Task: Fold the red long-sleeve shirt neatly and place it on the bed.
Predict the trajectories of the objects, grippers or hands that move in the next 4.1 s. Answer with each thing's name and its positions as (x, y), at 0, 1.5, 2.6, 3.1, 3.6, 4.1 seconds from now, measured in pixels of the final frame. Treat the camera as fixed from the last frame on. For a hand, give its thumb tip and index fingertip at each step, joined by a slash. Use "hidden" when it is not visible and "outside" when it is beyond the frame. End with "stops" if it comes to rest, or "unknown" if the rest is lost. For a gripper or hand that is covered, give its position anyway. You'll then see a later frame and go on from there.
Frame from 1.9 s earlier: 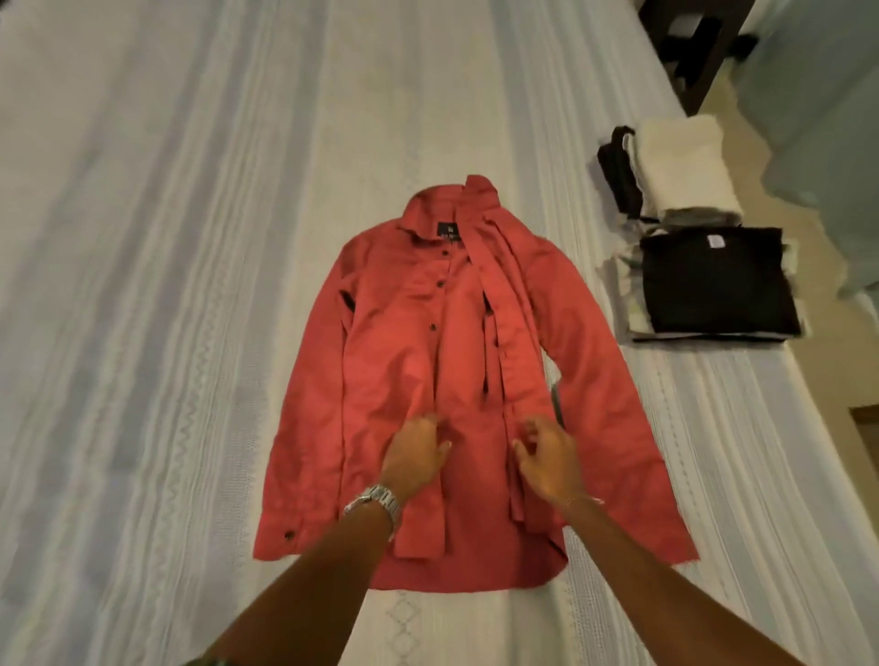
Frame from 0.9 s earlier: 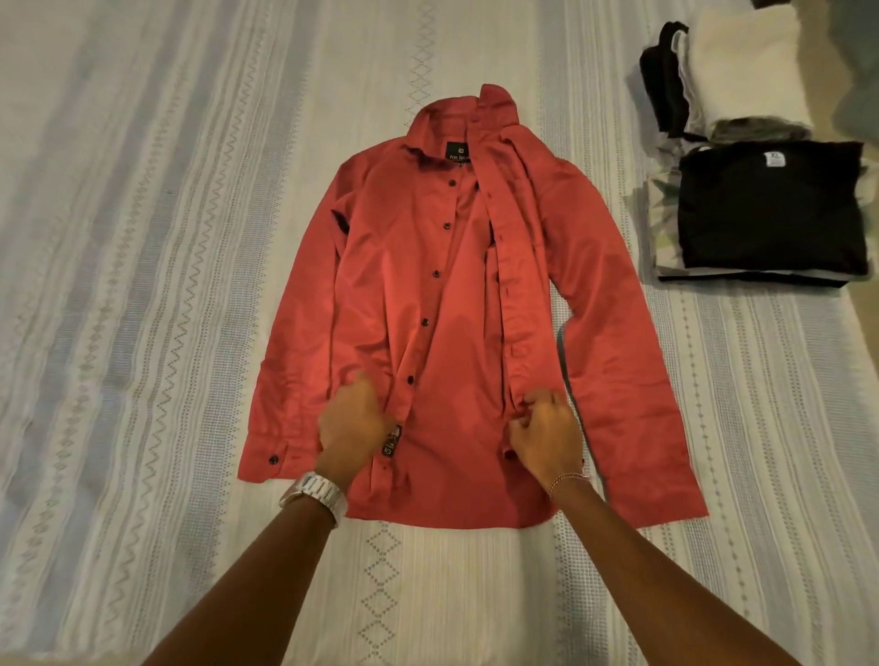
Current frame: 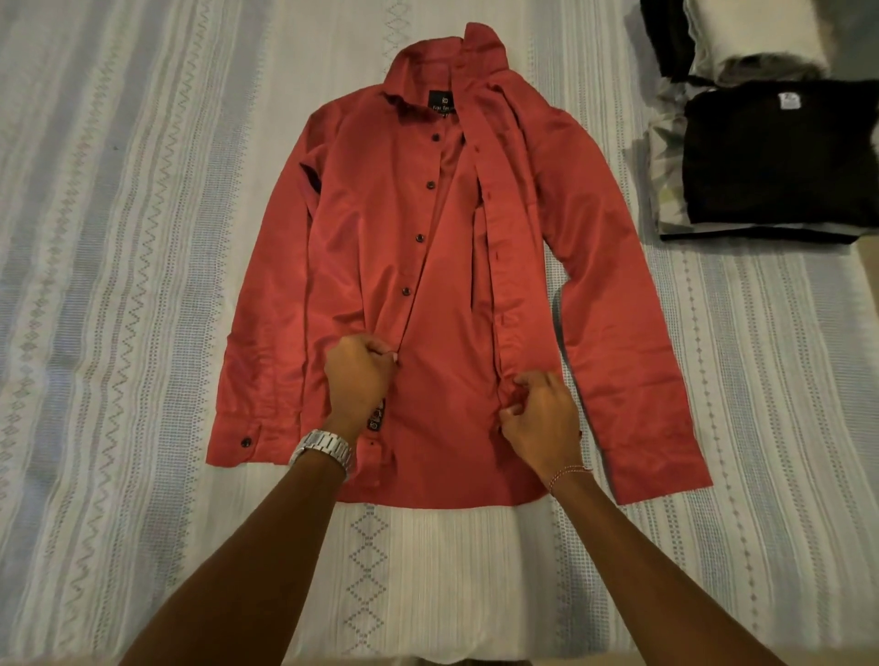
left hand: (389, 359)/(394, 361) (447, 375)/(448, 377) (435, 456)/(426, 447) (438, 440)/(437, 432) (453, 438)/(456, 438) (451, 434)/(455, 436)
right hand: (514, 413)/(517, 385) (469, 380)/(465, 382) (459, 439)/(463, 444) (464, 445)/(461, 449) (465, 438)/(462, 438) (470, 438)/(459, 436)

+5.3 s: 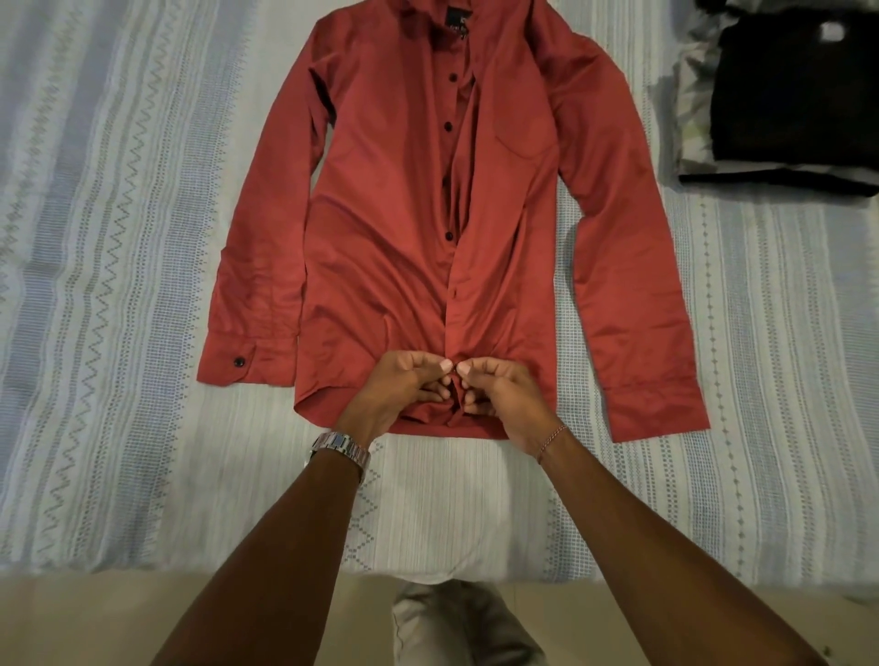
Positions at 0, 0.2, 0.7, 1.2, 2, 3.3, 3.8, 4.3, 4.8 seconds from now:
left hand: (451, 365)/(453, 372) (453, 374)/(448, 373) (450, 385)/(450, 388) (454, 319)/(458, 306) (462, 302)/(464, 305) (452, 300)/(457, 308) (455, 298)/(454, 312) (459, 275)/(460, 267) (459, 258)/(456, 256)
right hand: (460, 369)/(454, 377) (461, 369)/(454, 378) (451, 337)/(472, 328) (472, 328)/(493, 302) (489, 308)/(496, 312) (461, 297)/(462, 294) (463, 301)/(460, 304) (480, 260)/(486, 259) (482, 270)/(488, 260)

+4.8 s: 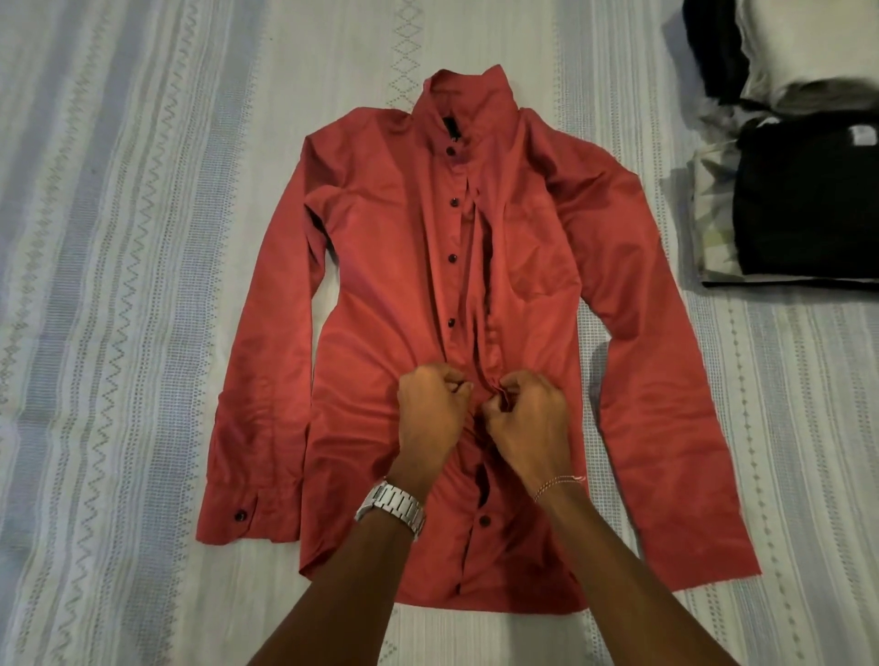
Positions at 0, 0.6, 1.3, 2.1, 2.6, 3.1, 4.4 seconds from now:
red long-sleeve shirt: (456, 346) (459, 339) (459, 338) (458, 341) (460, 338) (467, 355) (475, 351)
left hand: (470, 384)/(467, 383) (473, 361)/(478, 364) (482, 362)/(489, 366) (478, 363)/(487, 370) (478, 370)/(467, 361) (455, 322)/(450, 323) (484, 287)/(489, 293)
right hand: (496, 398)/(501, 384) (516, 367)/(521, 371) (501, 362)/(497, 359) (481, 372)/(483, 369) (491, 376)/(483, 385) (478, 326)/(497, 315) (503, 287)/(498, 283)

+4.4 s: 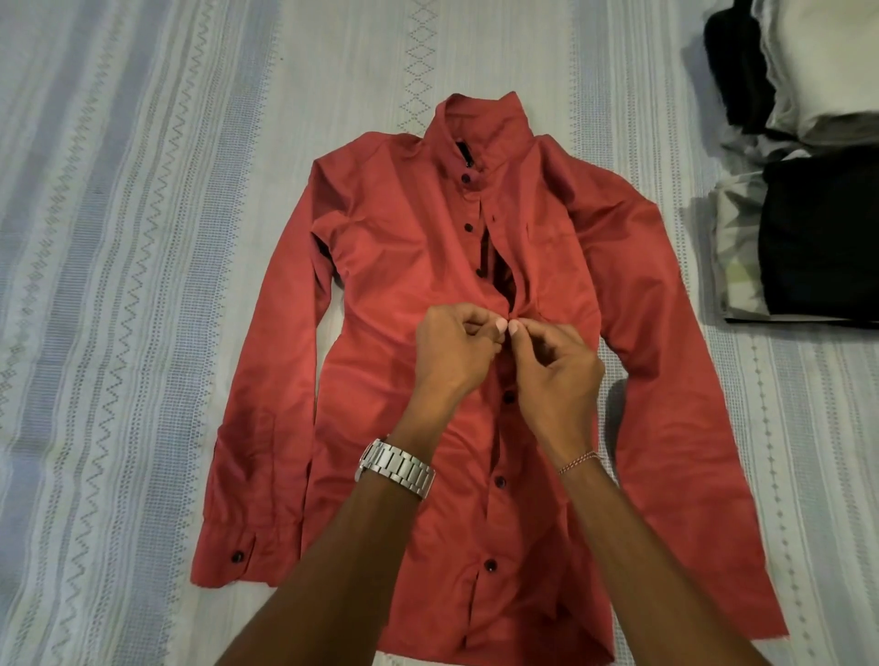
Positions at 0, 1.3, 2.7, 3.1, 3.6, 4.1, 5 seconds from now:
left hand: (497, 323)/(503, 330) (489, 317)/(499, 346) (484, 286)/(484, 287) (491, 267)/(500, 272) (496, 264)/(506, 268) (498, 265)/(506, 271) (492, 270)/(499, 276)
right hand: (518, 326)/(513, 320) (497, 332)/(500, 333) (510, 288)/(534, 265) (521, 278)/(535, 273) (520, 263)/(521, 264) (526, 265)/(523, 265) (510, 271)/(503, 265)

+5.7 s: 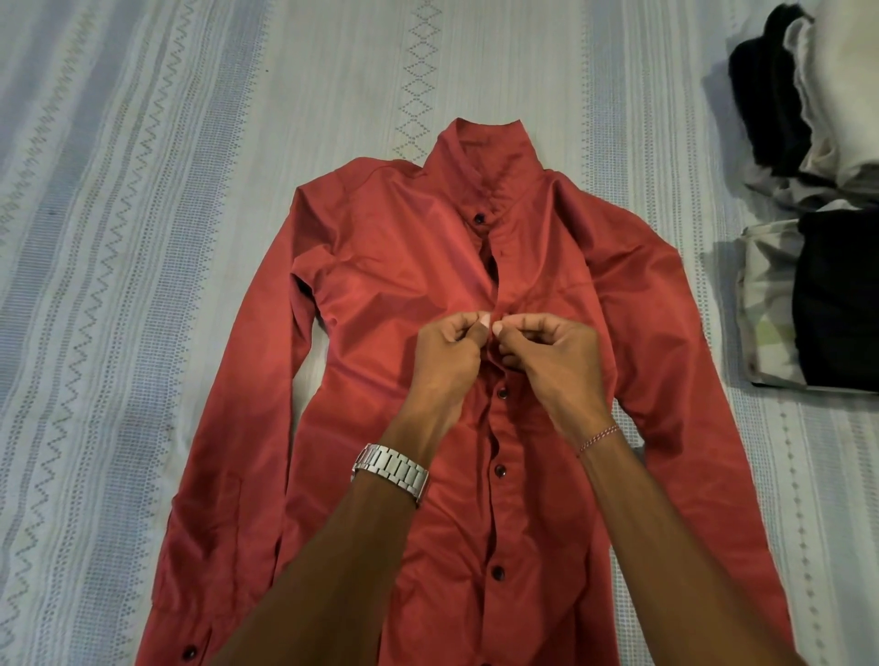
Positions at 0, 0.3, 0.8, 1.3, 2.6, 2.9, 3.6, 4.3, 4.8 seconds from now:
red long-sleeve shirt: (481, 453) (479, 453) (481, 463) (494, 589) (483, 631) (484, 625) (488, 655) (488, 648) (487, 639)
left hand: (486, 325)/(501, 327) (493, 320)/(501, 330) (491, 369)/(476, 358) (502, 502)/(457, 508) (473, 498)/(471, 505) (468, 494)/(470, 492) (497, 492)/(503, 501) (491, 480)/(501, 488) (495, 478)/(502, 491)
right hand: (495, 325)/(499, 326) (494, 327)/(501, 326) (504, 376)/(499, 385) (519, 480)/(522, 514) (482, 508)/(504, 485) (485, 494)/(512, 480) (526, 493)/(515, 496) (516, 496)/(505, 496) (504, 490)/(501, 488)

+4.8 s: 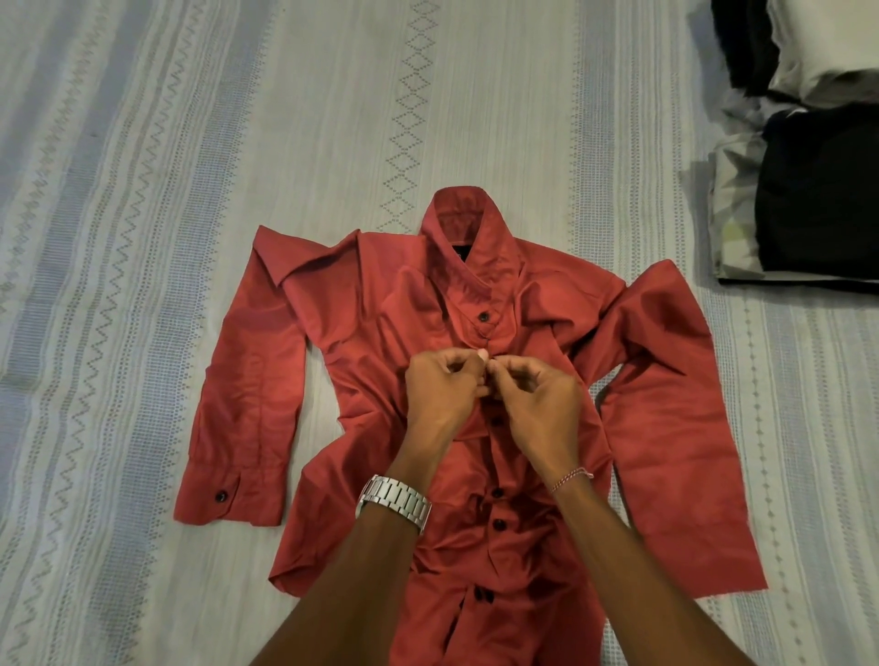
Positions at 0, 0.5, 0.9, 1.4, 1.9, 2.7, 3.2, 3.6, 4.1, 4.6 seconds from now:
red long-sleeve shirt: (475, 479) (476, 480) (472, 476) (474, 458) stops
left hand: (485, 353)/(491, 362) (476, 357)/(471, 343) (455, 285)/(451, 236) (465, 270)/(471, 268) (475, 271)/(477, 272) (471, 265)/(471, 269) (474, 264)/(478, 270) (470, 259)/(480, 264) (475, 273)/(478, 275) (481, 284)/(486, 278)
right hand: (493, 362)/(490, 362) (515, 349)/(509, 359) (500, 300)/(479, 263) (498, 277)/(495, 262) (486, 280)/(488, 269) (487, 269)/(489, 266) (483, 278)/(491, 267) (484, 263)/(473, 247) (488, 261)/(483, 269) (493, 275)/(498, 289)

